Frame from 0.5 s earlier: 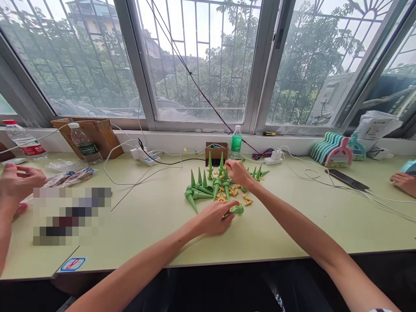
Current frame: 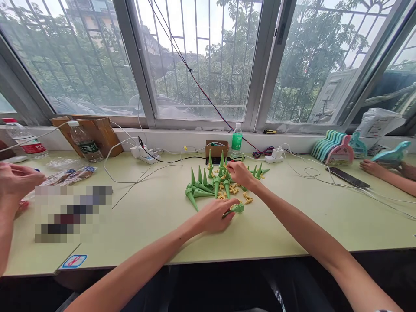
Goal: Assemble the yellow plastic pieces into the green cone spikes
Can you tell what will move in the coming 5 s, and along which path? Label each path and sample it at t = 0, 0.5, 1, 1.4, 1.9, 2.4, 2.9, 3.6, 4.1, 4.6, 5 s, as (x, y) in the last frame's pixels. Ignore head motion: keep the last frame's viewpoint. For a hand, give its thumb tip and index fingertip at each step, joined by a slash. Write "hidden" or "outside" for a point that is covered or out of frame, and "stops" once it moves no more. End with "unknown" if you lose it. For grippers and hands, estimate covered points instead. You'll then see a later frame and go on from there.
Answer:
green plastic cone spike: (235, 209) (235, 209) (235, 209) (232, 199) (223, 190) (222, 187) (219, 186) (218, 186) (218, 186) (215, 184) (214, 184)
left hand: (232, 213)/(240, 205) (232, 213)/(240, 205) (233, 213)/(239, 205) (230, 203)/(234, 196) (227, 193)/(226, 188) (225, 189)/(222, 186) (224, 187)/(223, 189) (221, 186)/(221, 187) (222, 187)/(221, 187) (219, 184)/(217, 184) (216, 182)/(215, 182)
right hand: (229, 168)/(229, 174) (229, 166)/(227, 169) (227, 165)/(225, 162) (235, 173)/(234, 178) (231, 184)/(229, 183) (230, 185)/(226, 185) (229, 187)/(226, 190) (225, 200)/(227, 199) (224, 200)/(229, 202) (225, 197)/(228, 201) (226, 193)/(228, 196)

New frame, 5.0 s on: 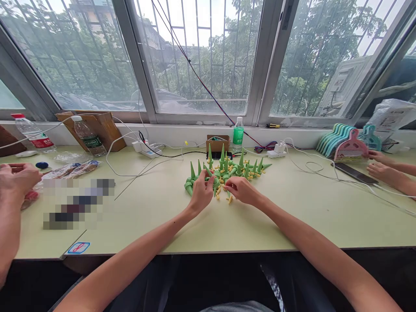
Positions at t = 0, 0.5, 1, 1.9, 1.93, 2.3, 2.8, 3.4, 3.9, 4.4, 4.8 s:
left hand: (215, 176)/(214, 177) (216, 176)/(215, 176) (218, 178)/(217, 178) (219, 179)/(217, 179) (219, 179)/(217, 179) (219, 179)/(217, 179) (220, 179)/(218, 179) (220, 180)/(218, 180) stops
right hand: (225, 187)/(227, 190) (226, 183)/(228, 187) (226, 185)/(228, 190) (226, 185)/(228, 190) (226, 185)/(228, 190) (226, 185)/(228, 191) (226, 185)/(228, 191) (225, 184)/(225, 183) (226, 184)/(223, 182) (225, 184)/(226, 188) (225, 184)/(226, 188)

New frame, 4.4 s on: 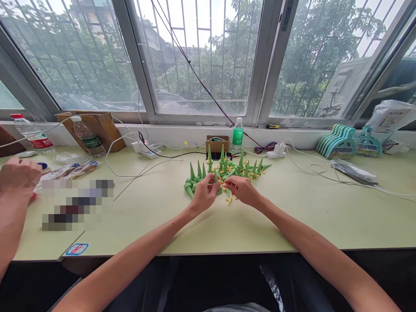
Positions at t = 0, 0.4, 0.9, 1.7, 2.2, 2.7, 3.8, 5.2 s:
right hand: (225, 185)/(225, 188) (224, 184)/(226, 189) (226, 182)/(234, 192) (227, 182)/(236, 190) (226, 183)/(235, 191) (227, 182)/(233, 192) (226, 182)/(233, 192) (224, 184)/(223, 182)

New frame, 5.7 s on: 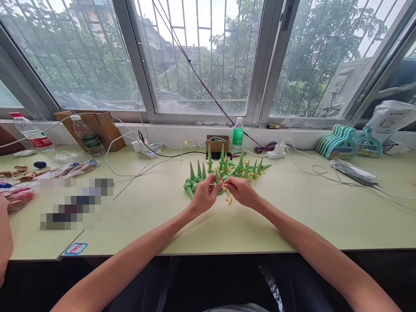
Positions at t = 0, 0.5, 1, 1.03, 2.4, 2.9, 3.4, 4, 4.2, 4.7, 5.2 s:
right hand: (226, 185)/(227, 190) (226, 183)/(229, 190) (226, 184)/(231, 191) (226, 184)/(231, 192) (226, 183)/(233, 193) (226, 182)/(234, 189) (226, 183)/(235, 192) (224, 185)/(222, 182) (225, 185)/(222, 184) (225, 184)/(230, 193) (224, 186)/(222, 184)

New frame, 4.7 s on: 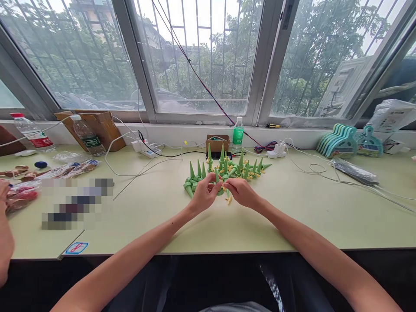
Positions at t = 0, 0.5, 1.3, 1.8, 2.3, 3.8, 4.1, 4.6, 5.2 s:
right hand: (225, 184)/(230, 193) (223, 186)/(222, 184) (225, 185)/(222, 183) (224, 187)/(221, 182) (225, 186)/(221, 182) (224, 186)/(223, 186) stops

